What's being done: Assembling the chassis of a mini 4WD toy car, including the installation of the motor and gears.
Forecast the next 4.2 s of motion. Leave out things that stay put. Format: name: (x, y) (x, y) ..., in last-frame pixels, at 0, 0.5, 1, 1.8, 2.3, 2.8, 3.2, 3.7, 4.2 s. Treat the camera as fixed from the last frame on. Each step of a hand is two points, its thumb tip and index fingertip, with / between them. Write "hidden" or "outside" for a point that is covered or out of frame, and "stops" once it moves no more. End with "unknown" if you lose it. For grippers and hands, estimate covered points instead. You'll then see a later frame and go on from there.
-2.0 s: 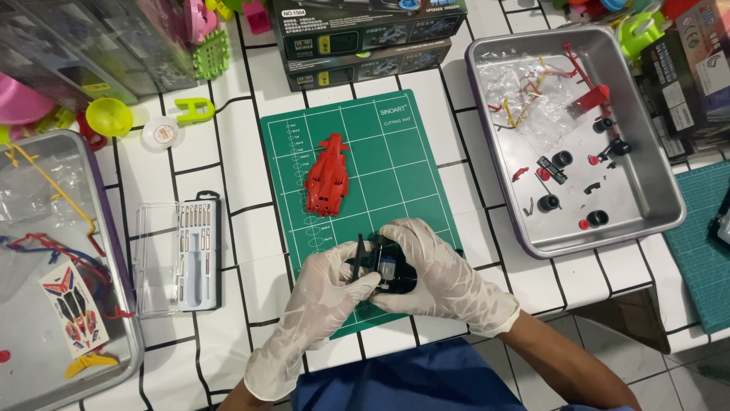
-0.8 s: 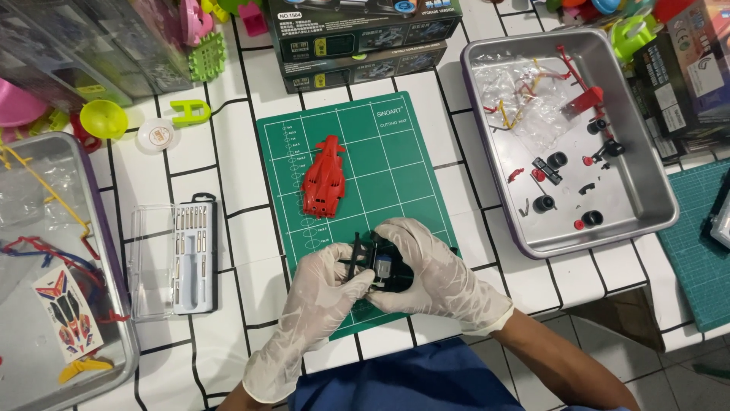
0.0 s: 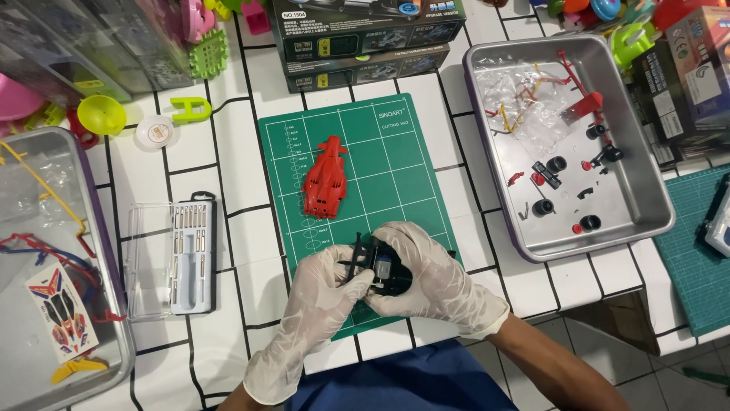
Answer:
black toy car chassis with motor: (381, 266) (381, 267) (381, 270) (393, 234) (405, 250) (402, 249) (394, 243) (382, 216) (372, 212)
black toy wheel: (543, 208) (543, 208) (543, 208) (543, 208) (562, 218) (430, 283) (430, 255) (421, 239) (420, 236)
black toy wheel: hidden hidden hidden hidden (368, 248) (365, 252) (363, 255) (361, 258) (354, 257)
left hand: (372, 275)/(368, 260) (371, 275)/(366, 261) (377, 274)/(370, 227) (360, 243)/(346, 216) (363, 285)/(346, 284) (389, 263)/(360, 242) (376, 269)/(362, 246) (375, 264)/(361, 240) (369, 269)/(353, 240)
right hand: (371, 289)/(378, 256) (374, 291)/(376, 245) (368, 312)/(374, 239) (573, 197)/(568, 174) (558, 228)/(560, 202) (427, 295)/(431, 269) (424, 267)/(428, 238) (421, 253)/(432, 218) (417, 250)/(421, 228)

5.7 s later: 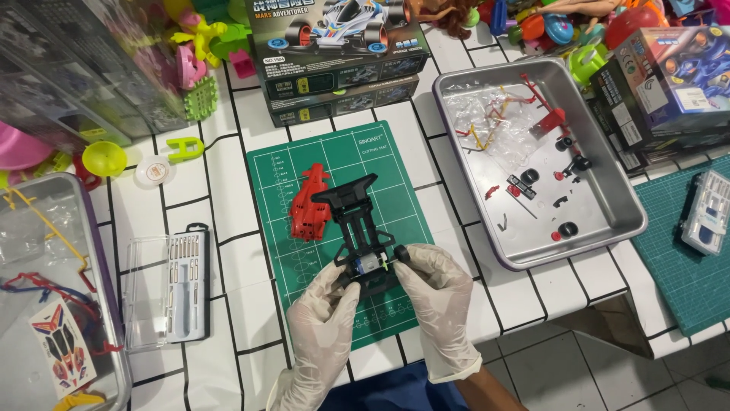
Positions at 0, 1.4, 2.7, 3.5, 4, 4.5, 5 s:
black toy car chassis with motor: (358, 234) (354, 235) (340, 231) (336, 243) (338, 262) (338, 264) (339, 269)
black toy wheel: (401, 253) (398, 256) (388, 240) (384, 230) (377, 236) (374, 230) (368, 234)
black toy wheel: (343, 277) (342, 278) (341, 277) (360, 290) (373, 300) stops
left hand: (356, 287)/(345, 259) (355, 286)/(343, 267) (352, 282)/(337, 267) (356, 282)/(359, 255) (363, 285)/(345, 311) (369, 287)/(367, 306) (368, 304)/(351, 321)
right hand: (395, 265)/(400, 251) (394, 268)/(399, 256) (340, 289)/(382, 235) (357, 292)/(380, 225) (371, 304)/(370, 235) (376, 299)/(370, 222) (372, 295)/(363, 233)

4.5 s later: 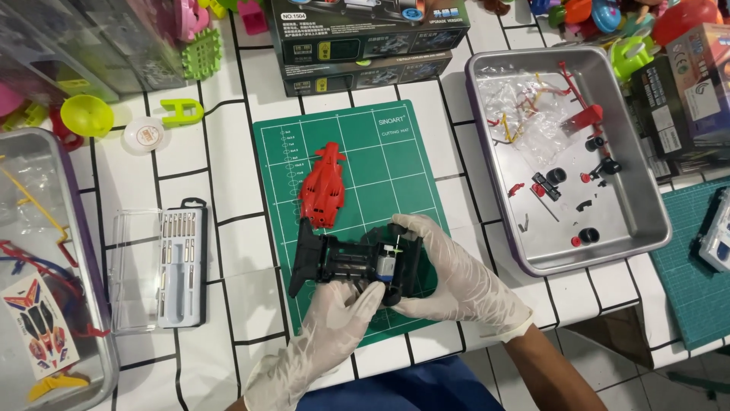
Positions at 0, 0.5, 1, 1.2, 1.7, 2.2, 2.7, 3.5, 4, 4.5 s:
black toy car chassis with motor: (351, 260) (353, 265) (351, 253) (346, 232) (346, 217) (348, 228) (348, 229) (359, 237) (356, 232) (351, 225)
black toy wheel: (397, 228) (393, 234) (396, 228) (389, 207) (384, 197) (390, 211) (391, 212) (405, 215) (408, 207) (408, 205)
black toy wheel: (391, 297) (391, 299) (366, 343) (355, 361) hidden hidden hidden hidden hidden hidden
left hand: (382, 287)/(378, 305) (377, 302)/(360, 320) (382, 277)/(400, 286) (377, 255)/(383, 257) (373, 249)/(384, 256) (377, 257)/(392, 263) (378, 258)/(390, 268) (387, 264)/(389, 252) (399, 259)/(392, 259) (386, 257)/(377, 261)
right hand: (393, 303)/(393, 219) (392, 301)/(385, 231) (410, 240)/(390, 234) (396, 208)/(389, 206) (387, 192)/(383, 189) (397, 212)/(391, 206) (399, 213)/(394, 209) (409, 212)/(407, 206) (415, 205)/(408, 200) (419, 209)/(408, 201)

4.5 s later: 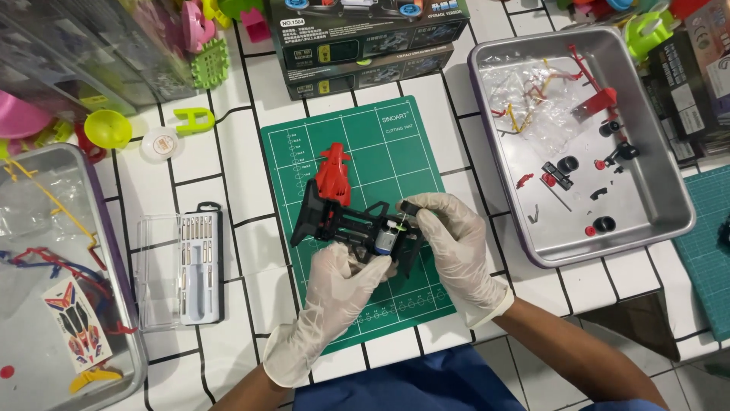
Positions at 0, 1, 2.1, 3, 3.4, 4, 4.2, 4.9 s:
left hand: (391, 259)/(382, 263) (388, 264)/(357, 278) (390, 259)/(387, 260) (386, 262)/(359, 274) (389, 254)/(390, 261) (390, 253)/(395, 282) (391, 253)/(398, 271) (390, 263)/(396, 257)
right hand: (420, 211)/(409, 203) (418, 214)/(409, 205) (419, 209)/(409, 201) (417, 216)/(409, 207) (415, 214)/(405, 208) (410, 217)/(402, 210) (412, 222)/(403, 204) (403, 258)/(400, 210)

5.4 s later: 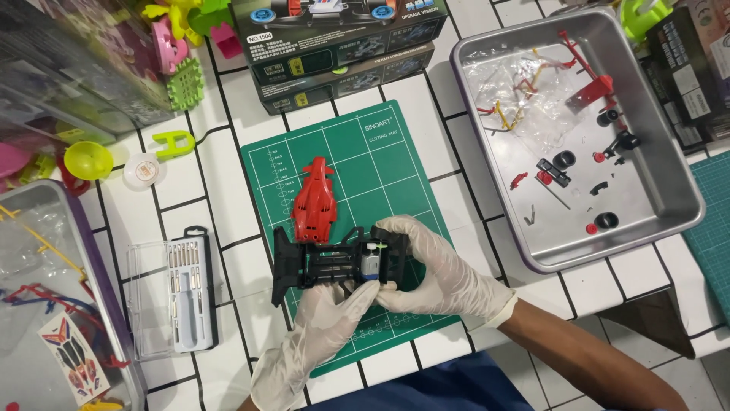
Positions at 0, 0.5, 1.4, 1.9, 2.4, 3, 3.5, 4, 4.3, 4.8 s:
black toy car chassis with motor: (339, 265) (336, 264) (339, 254) (340, 253) (338, 255) (340, 266) (336, 317) outside outside (333, 313)
black toy wheel: (380, 233) (382, 237) (389, 229) (386, 230) (385, 231) (392, 239) (422, 239) hidden hidden hidden
black toy wheel: hidden hidden hidden hidden hidden hidden (193, 332) (189, 258) (260, 247) (417, 223)
left hand: (333, 283)/(371, 284) (336, 293)/(362, 287) (377, 277)/(385, 300) (377, 275)/(385, 302) (376, 275)/(384, 298) (387, 292)/(387, 293) (389, 348)/(388, 328) outside outside (371, 343)/(385, 349)
right hand: (376, 289)/(375, 236) (369, 297)/(376, 239) (398, 238)/(391, 225) (395, 237)/(390, 225) (394, 239)/(389, 226) (398, 245)/(389, 233) (416, 244)/(411, 219) (204, 260)/(212, 246) (207, 260)/(219, 259) (415, 238)/(413, 220)

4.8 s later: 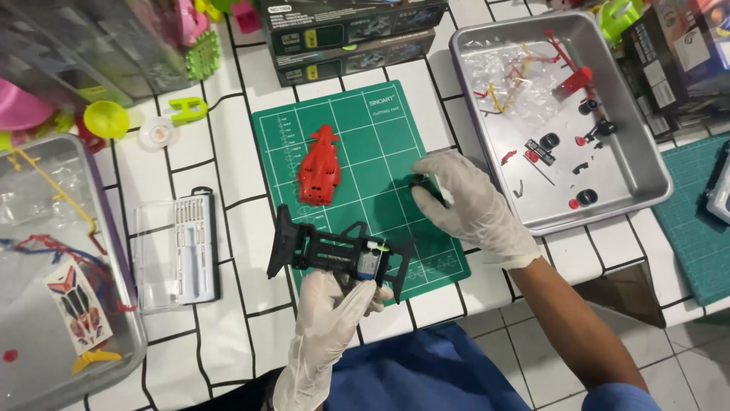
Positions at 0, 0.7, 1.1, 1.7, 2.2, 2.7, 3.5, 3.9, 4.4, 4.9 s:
black toy car chassis with motor: (339, 253) (354, 285) (353, 299) (345, 269) (343, 291) (341, 269) (353, 286) (340, 253) (339, 259) (339, 265)
black toy wheel: hidden (399, 215) (407, 210) (404, 210) (389, 221) (389, 223) (377, 209) (373, 206) (379, 215) (373, 216)
black toy wheel: (417, 180) (434, 202) stops
left hand: (374, 280)/(386, 288) (386, 286)/(392, 295) (382, 308)/(416, 321) (383, 273)/(379, 253) (339, 287)/(376, 290) (382, 280)/(394, 295) (352, 322)/(384, 307) (360, 291)/(376, 283) (379, 278)/(381, 294) (333, 299)/(375, 294)
right hand: (415, 191)/(414, 172) (395, 220)/(397, 198) (400, 224)/(407, 197) (405, 223)/(405, 197) (396, 227)/(389, 215) (394, 232)/(389, 215) (381, 244)/(376, 204) (367, 258)/(368, 206) (369, 265)/(371, 209) (366, 265)/(371, 209)

